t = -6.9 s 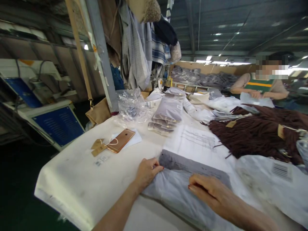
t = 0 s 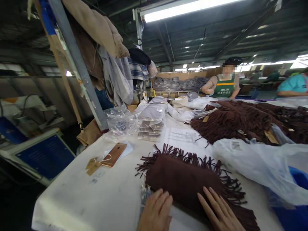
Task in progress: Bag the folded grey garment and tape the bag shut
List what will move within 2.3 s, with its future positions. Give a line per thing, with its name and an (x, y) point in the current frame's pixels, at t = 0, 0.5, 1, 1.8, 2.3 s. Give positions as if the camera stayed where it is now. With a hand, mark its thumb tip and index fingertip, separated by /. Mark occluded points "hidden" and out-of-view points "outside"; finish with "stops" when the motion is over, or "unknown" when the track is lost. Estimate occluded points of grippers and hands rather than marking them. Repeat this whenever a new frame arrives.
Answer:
brown fringed suede bag: (185, 183) (185, 170) (189, 167) (215, 182) (191, 180)
left hand: (164, 212)/(170, 193) (158, 183)/(164, 171) (165, 180)/(171, 169) (166, 174)/(173, 176) (158, 157)/(163, 161)
right hand: (216, 215)/(199, 199) (223, 176)/(207, 163) (218, 151)/(214, 153) (300, 174)/(272, 175) (253, 197)/(237, 195)

